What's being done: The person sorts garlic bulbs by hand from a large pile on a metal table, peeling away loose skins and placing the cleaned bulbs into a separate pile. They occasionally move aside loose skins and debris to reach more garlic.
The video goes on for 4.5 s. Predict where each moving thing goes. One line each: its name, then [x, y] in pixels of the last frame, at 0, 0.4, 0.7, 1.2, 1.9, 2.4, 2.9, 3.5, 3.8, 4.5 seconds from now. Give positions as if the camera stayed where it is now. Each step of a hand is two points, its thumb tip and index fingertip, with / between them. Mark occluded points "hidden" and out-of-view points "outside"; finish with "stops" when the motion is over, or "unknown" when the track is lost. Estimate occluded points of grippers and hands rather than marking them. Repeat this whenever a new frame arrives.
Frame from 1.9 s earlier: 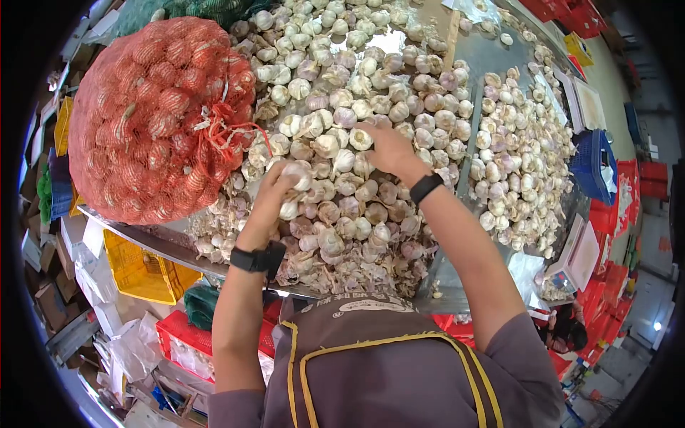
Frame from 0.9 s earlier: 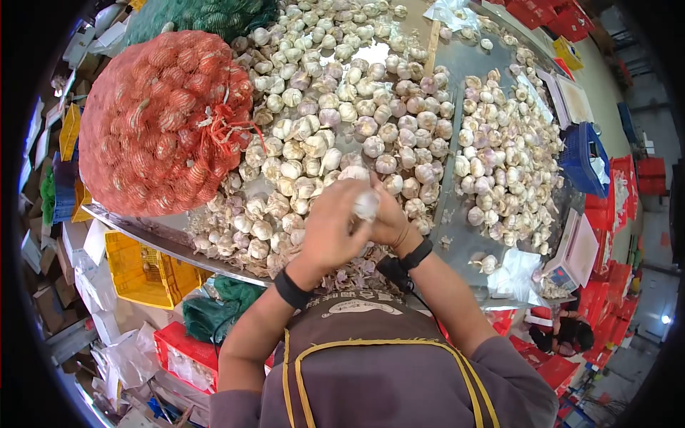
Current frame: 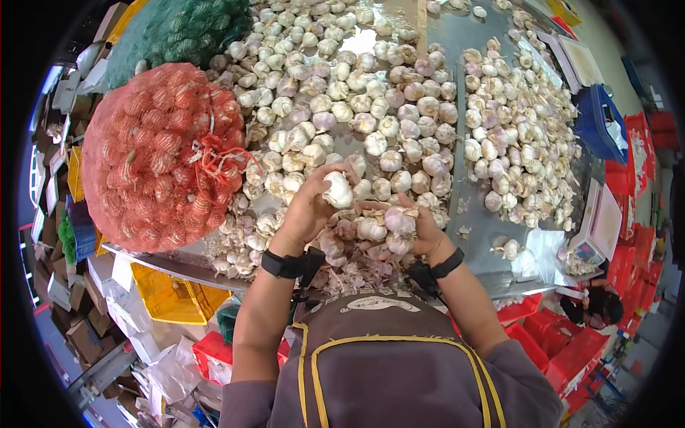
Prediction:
white garlic bulb: [338, 189] [328, 208] [322, 227] [410, 208] hidden hidden hidden hidden hidden hidden
pinkish garlic bulb: [400, 220] [390, 234] [414, 215] hidden hidden hidden hidden hidden hidden hidden
cream garlic bulb: [370, 228] [362, 243] [387, 218] hidden hidden hidden hidden hidden hidden hidden
handful of garlic bulbs: hidden hidden hidden hidden [375, 134] [395, 174] [441, 167] hidden hidden hidden
cream garlic bulb: hidden hidden hidden hidden [291, 140] [303, 136] [398, 148] [351, 156] [172, 281] hidden
pinkish garlic bulb: hidden hidden hidden hidden hidden hidden [399, 114] [408, 126] [386, 141] hidden
purple garlic bulb: hidden hidden hidden hidden [363, 124] [363, 124] [363, 124] [363, 124] [363, 124] [329, 121]
left hand: [331, 181]/[346, 168] [325, 200]/[335, 190] [323, 208]/[327, 207] [403, 203]/[405, 188] [289, 131]/[280, 128] [312, 146]/[303, 130] [400, 161]/[400, 139] [351, 167]/[347, 148] [178, 279]/[169, 274] [323, 152]/[328, 139]
right hand: [402, 191]/[359, 206] [389, 209]/[350, 221] [422, 193]/[384, 199] [447, 181]/[419, 176] [369, 152]/[366, 140] [407, 151]/[371, 158] [466, 154]/[436, 143] [418, 138]/[409, 123] [391, 150]/[384, 134] [341, 124]/[324, 108]

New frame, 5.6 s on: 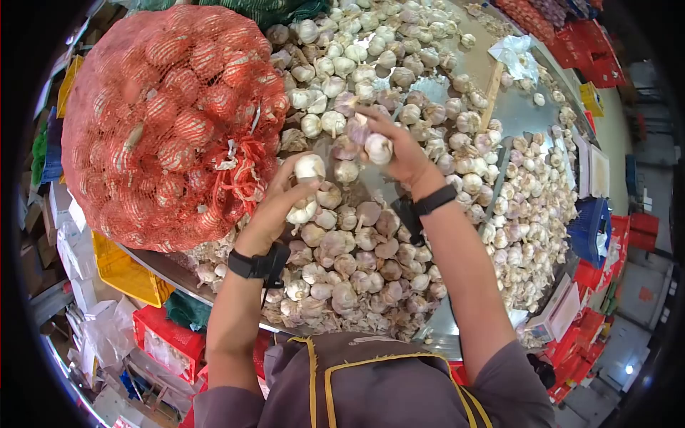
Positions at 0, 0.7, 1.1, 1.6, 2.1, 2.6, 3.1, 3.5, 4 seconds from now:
white garlic bulb: [309, 168] [380, 232] [418, 266] [109, 301] hidden hidden hidden hidden hidden
handful of garlic bulbs: hidden hidden hidden [345, 153] [384, 171] [354, 189] [379, 187] [322, 193] [379, 234]
cream garlic bulb: hidden hidden hidden hidden hidden hidden [297, 218] [278, 262] [348, 268]
left hand: [321, 182]/[318, 159] [458, 295]/[474, 263] [409, 284]/[407, 246] [137, 288]/[129, 283] [311, 190]/[315, 174] [295, 212]/[286, 199] [301, 227]/[297, 206] [271, 236]/[286, 226] [352, 276]/[354, 252]
right hand: [370, 120]/[356, 110] [527, 271]/[517, 245] [437, 252]/[420, 228] [352, 163]/[343, 142] [385, 176]/[380, 161] [368, 197]/[349, 177] [369, 183]/[361, 164] [325, 211]/[325, 182] [396, 214]/[361, 216]

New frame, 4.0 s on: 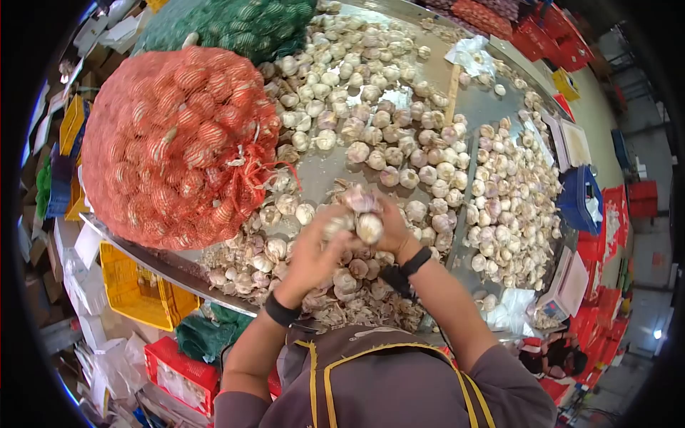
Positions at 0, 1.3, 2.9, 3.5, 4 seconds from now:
left hand: [340, 233]/[340, 215] [314, 220]/[307, 202] [312, 245]/[314, 231] [273, 200]/[303, 219] [315, 217]/[305, 197]
right hand: [374, 191]/[346, 198] [380, 190]/[373, 182] [444, 216]/[444, 201] [400, 200]/[395, 191] [359, 237]/[355, 221]

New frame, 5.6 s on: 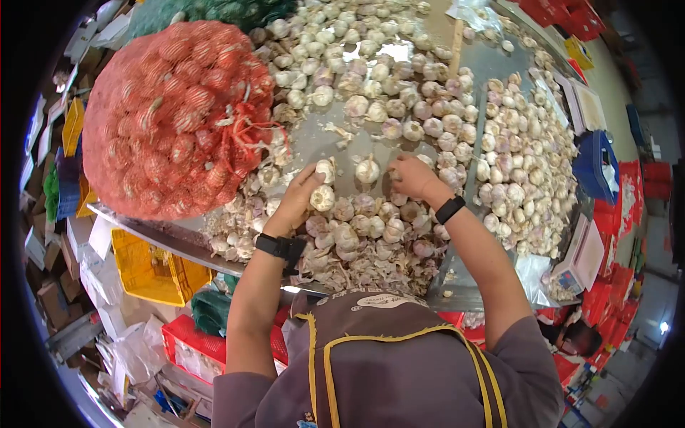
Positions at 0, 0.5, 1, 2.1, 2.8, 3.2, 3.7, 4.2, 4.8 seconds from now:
pair of garlic bulbs: [323, 184] [299, 201] [393, 220] hidden hidden hidden hidden hidden hidden
garlic bulb with stem: [367, 170] [355, 180] [393, 192] hidden hidden hidden hidden hidden hidden
pinkish garlic bulb: hidden hidden hidden [404, 189] [339, 231] [282, 254] hidden hidden hidden
white garlic bulb: hidden hidden hidden [357, 201] [359, 244] [291, 282] hidden hidden hidden
cream garlic bulb: hidden hidden hidden [362, 176] [362, 176] [361, 176] [363, 182] [404, 236] [426, 236]
left hand: [321, 178]/[329, 166] [284, 173]/[317, 177] [374, 209]/[372, 188] [357, 206]/[359, 186] [350, 240]/[349, 216] [275, 261]/[294, 251] [237, 262]/[234, 245] [339, 250]/[336, 227] [315, 259]/[311, 243]
right hand: [395, 181]/[390, 168] [353, 189]/[354, 166] [411, 183]/[384, 184] [395, 206]/[399, 176] [345, 249]/[332, 220] [360, 191]/[358, 166] [376, 173]/[352, 169] [408, 216]/[388, 212] [442, 212]/[405, 218]

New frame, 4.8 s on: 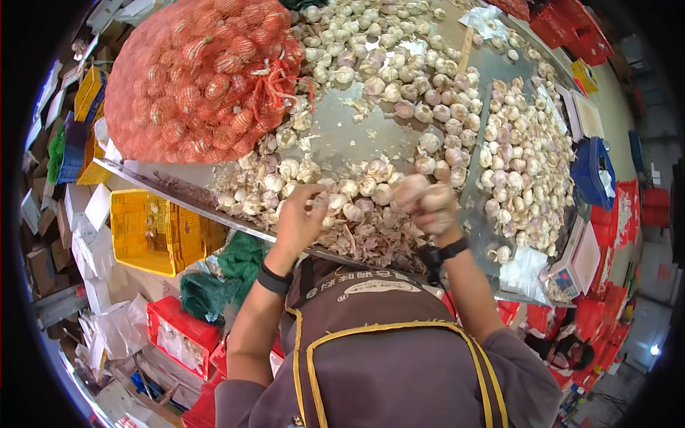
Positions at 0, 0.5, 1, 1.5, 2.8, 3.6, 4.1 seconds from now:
left hand: [327, 204]/[325, 189] [328, 194]/[337, 179] [355, 182]/[356, 174] [262, 179]/[275, 180] [319, 200]/[317, 175] [357, 188]/[354, 170] [371, 175]/[368, 163]
right hand: [450, 173]/[415, 175] [481, 206]/[471, 189] [393, 197]/[408, 173] [398, 194]/[402, 169] [366, 193]/[365, 182] [550, 199]/[533, 168] [460, 186]/[464, 178]

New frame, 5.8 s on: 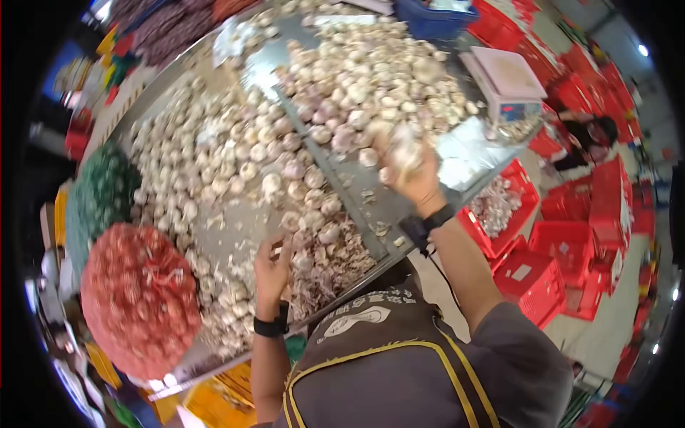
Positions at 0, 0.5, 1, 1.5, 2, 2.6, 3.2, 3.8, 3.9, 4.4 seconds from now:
white garlic bulb: hidden hidden hidden [253, 255] [294, 228] hidden hidden hidden hidden hidden
pair of garlic bulbs: hidden hidden hidden hidden hidden hidden [259, 266] [278, 238] [274, 240] [250, 261]
left hand: [290, 246]/[283, 235] [296, 223]/[285, 211] [251, 245]/[252, 246] [253, 260]/[249, 250] [299, 241]/[279, 220] [293, 278]/[281, 266] [264, 261]/[263, 251] [288, 237]/[282, 234] [264, 239]/[267, 237] [228, 260]/[249, 237]
right hand: [420, 143]/[388, 140] [333, 213]/[322, 205] [305, 157]/[299, 167] [300, 204]/[291, 190] [302, 206]/[289, 224] [321, 157]/[318, 157] [316, 212]/[304, 201] [303, 189]/[300, 193] [311, 205]/[304, 202] [324, 230]/[298, 223]

